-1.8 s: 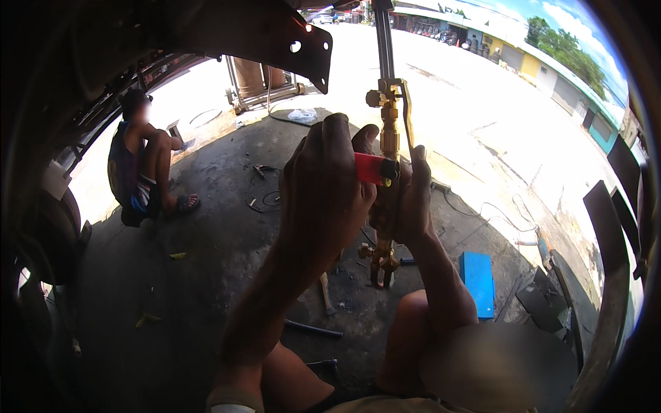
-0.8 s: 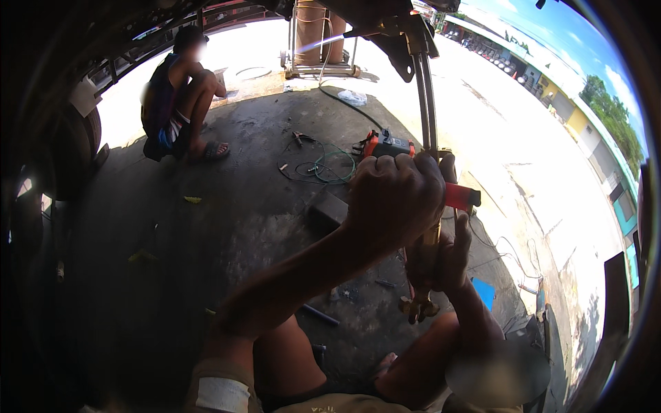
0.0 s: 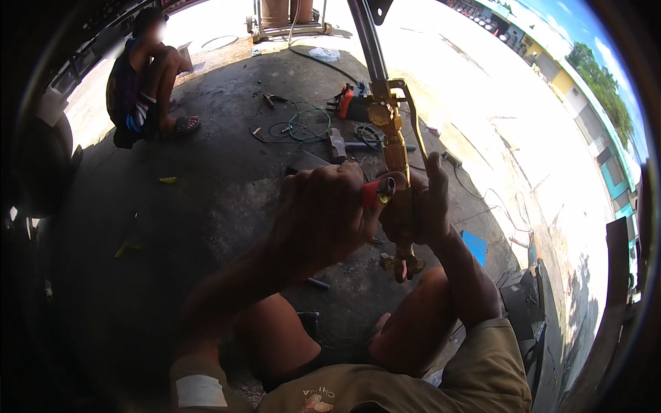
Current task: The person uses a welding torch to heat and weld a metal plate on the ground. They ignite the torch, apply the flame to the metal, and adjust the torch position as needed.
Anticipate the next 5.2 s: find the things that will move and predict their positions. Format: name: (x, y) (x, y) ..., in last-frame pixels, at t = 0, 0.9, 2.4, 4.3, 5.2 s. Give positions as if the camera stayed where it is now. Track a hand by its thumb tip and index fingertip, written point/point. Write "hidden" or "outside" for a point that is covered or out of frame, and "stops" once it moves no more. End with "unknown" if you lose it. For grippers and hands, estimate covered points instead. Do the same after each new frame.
brass cutting torch: (390, 129) (344, 128) (391, 143) (479, 83) (447, 67)
red lighter: (376, 192) (355, 260) (409, 120) (476, 119) (449, 101)
left hand: (387, 198)/(354, 191) (372, 261)/(365, 248) (383, 113)/(373, 102) (469, 122)/(472, 101) (444, 100)/(445, 91)
right hand: (439, 149)/(387, 184) (390, 130)/(345, 179) (425, 140)/(371, 167) (500, 125)/(439, 111) (474, 104)/(420, 112)

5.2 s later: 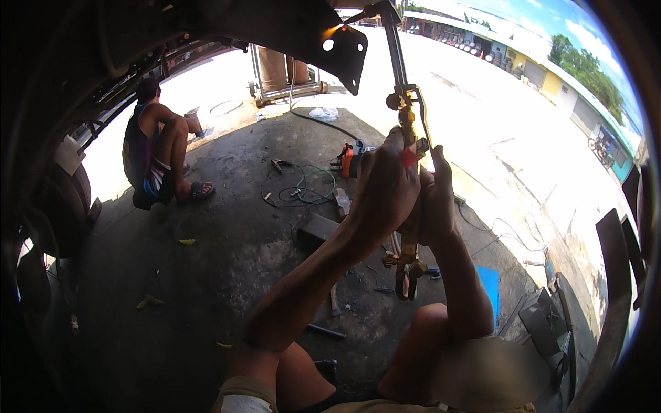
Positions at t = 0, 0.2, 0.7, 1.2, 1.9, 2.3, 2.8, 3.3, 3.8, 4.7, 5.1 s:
brass cutting torch: (407, 122) (407, 121) (406, 106) (405, 104) (405, 104) (405, 105) (405, 113) (405, 122) (403, 122) (400, 125) (396, 124)
red lighter: (413, 154) (412, 152) (405, 125) (406, 122) (407, 122) (407, 122) (411, 129) (408, 167) (414, 207) (411, 208) (408, 206)
left hand: (409, 155)/(409, 145) (409, 152)/(409, 143) (408, 126)/(386, 111) (402, 125)/(386, 110) (402, 126)/(386, 110) (404, 125)/(387, 109) (411, 131)/(386, 103) (400, 171)/(380, 142) (403, 206)/(404, 182) (404, 209)/(394, 180) (399, 207)/(394, 181)
right hand: (439, 149)/(391, 170) (438, 147)/(389, 166) (440, 147)/(394, 176) (440, 147)/(395, 177) (440, 145)/(392, 172) (440, 145)/(394, 175) (438, 142)/(392, 164) (435, 143)/(395, 165) (434, 142)/(393, 162) (430, 143)/(392, 162) (427, 142)/(386, 160)

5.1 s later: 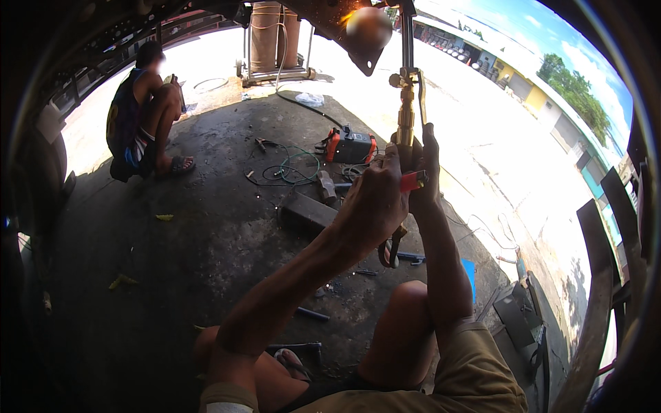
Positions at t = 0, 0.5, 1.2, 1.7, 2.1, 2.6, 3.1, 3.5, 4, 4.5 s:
brass cutting torch: (406, 106) (404, 106) (410, 105) (419, 104) (427, 103) (433, 110) (396, 148) (389, 141) (383, 113) (379, 112)
red lighter: (411, 181) (410, 181) (416, 181) (426, 183) (434, 187) (420, 170) (390, 197) (377, 183) (369, 158) (368, 154)
left hand: (403, 181)/(400, 157) (401, 181)/(396, 159) (407, 181)/(405, 153) (417, 181)/(417, 151) (425, 184)/(429, 154) (420, 170)/(412, 149) (395, 185)/(395, 174) (382, 172)/(384, 158) (373, 152)/(374, 135) (368, 155)/(365, 153)
right hand: (432, 126)/(390, 139) (430, 125)/(389, 138) (436, 123)/(393, 136) (445, 120)/(407, 134) (454, 114)/(417, 134) (452, 136)/(418, 148) (395, 185)/(388, 182) (384, 175)/(378, 162) (369, 156)/(371, 142) (366, 152)/(369, 144)

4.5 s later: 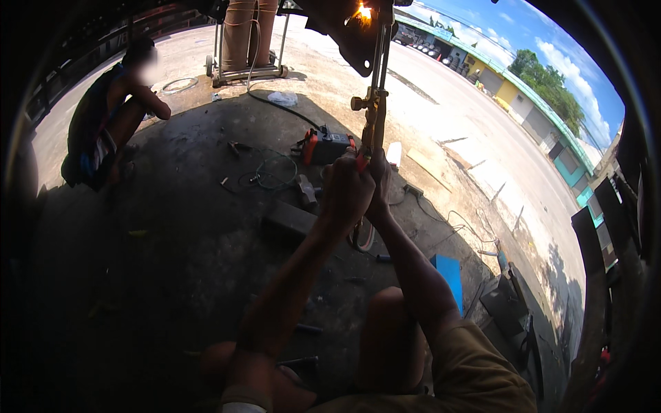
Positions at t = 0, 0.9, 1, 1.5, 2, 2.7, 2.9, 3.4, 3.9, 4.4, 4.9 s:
red lighter: (362, 162) (445, 302) (449, 308) (460, 331) (463, 333) (467, 336) (467, 336) (469, 335) (469, 330) (470, 335) (471, 340)
left hand: (362, 163)/(358, 161) (409, 309)/(395, 296) (412, 314)/(399, 299) (421, 335)/(408, 324) (426, 339)/(415, 323) (428, 341)/(418, 324) (428, 341)/(419, 325) (430, 340)/(423, 322) (435, 336)/(424, 321) (433, 339)/(424, 324) (436, 342)/(420, 326)
right hand: (359, 159)/(361, 149) (372, 141)/(350, 155) (375, 141)/(353, 157) (381, 140)/(353, 163) (387, 141)/(355, 168) (390, 142)/(365, 162) (391, 142)/(366, 162) (394, 144)/(370, 166) (397, 145)/(370, 173) (397, 146)/(370, 178) (397, 148)/(371, 179)

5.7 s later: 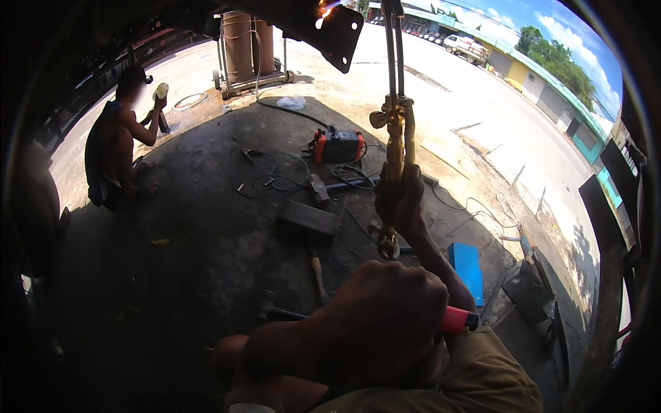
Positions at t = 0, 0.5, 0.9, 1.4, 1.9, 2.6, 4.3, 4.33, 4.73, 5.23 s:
brass cutting torch: (397, 132) (415, 165) (360, 191) (304, 210) (348, 189) (374, 148) (363, 148) (362, 148) (361, 142) (363, 134)
red lighter: (458, 320) (403, 255) (369, 283) (351, 286) (355, 274) (352, 257) (340, 261) (340, 261) (338, 255) (335, 250)
left hand: (422, 320)/(412, 303) (383, 264)/(372, 261) (358, 293)/(351, 290) (358, 286)/(349, 286) (373, 270)/(382, 271) (368, 247)/(378, 249) (355, 250)/(366, 256) (355, 250)/(366, 255) (354, 245)/(365, 247) (351, 241)/(361, 243)
right hand: (409, 162)/(385, 177) (435, 184)/(397, 199) (383, 225)/(372, 235) (327, 243)/(324, 243) (366, 225)/(355, 225) (378, 183)/(374, 196) (361, 183)/(357, 195) (361, 182)/(358, 195) (361, 176)/(356, 188) (361, 169)/(357, 183)

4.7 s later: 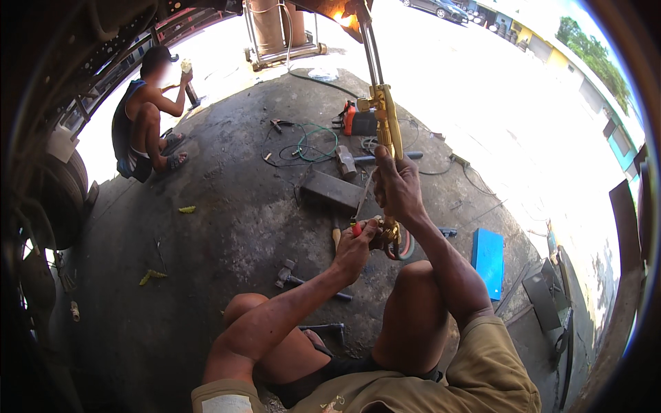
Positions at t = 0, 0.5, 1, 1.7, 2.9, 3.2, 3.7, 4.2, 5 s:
brass cutting torch: (383, 114) (385, 106) (384, 107) (407, 102) (392, 94) (394, 93) (402, 106) (390, 123) (396, 116)
red lighter: (355, 228) (353, 223) (353, 225) (376, 212) (362, 193) (362, 195) (352, 190) (393, 183) (382, 165)
left hand: (372, 220)/(383, 223) (369, 215)/(380, 219) (370, 216)/(381, 219) (389, 208)/(392, 222) (370, 196)/(368, 213) (366, 203)/(365, 215) (360, 192)/(356, 200) (399, 169)/(408, 180) (395, 164)/(404, 169)
right hand: (379, 149)/(376, 161) (380, 142)/(376, 156) (379, 141)/(376, 157) (405, 139)/(401, 164) (386, 134)/(376, 150) (385, 131)/(374, 149) (390, 146)/(385, 165) (403, 164)/(412, 150) (403, 152)/(414, 144)

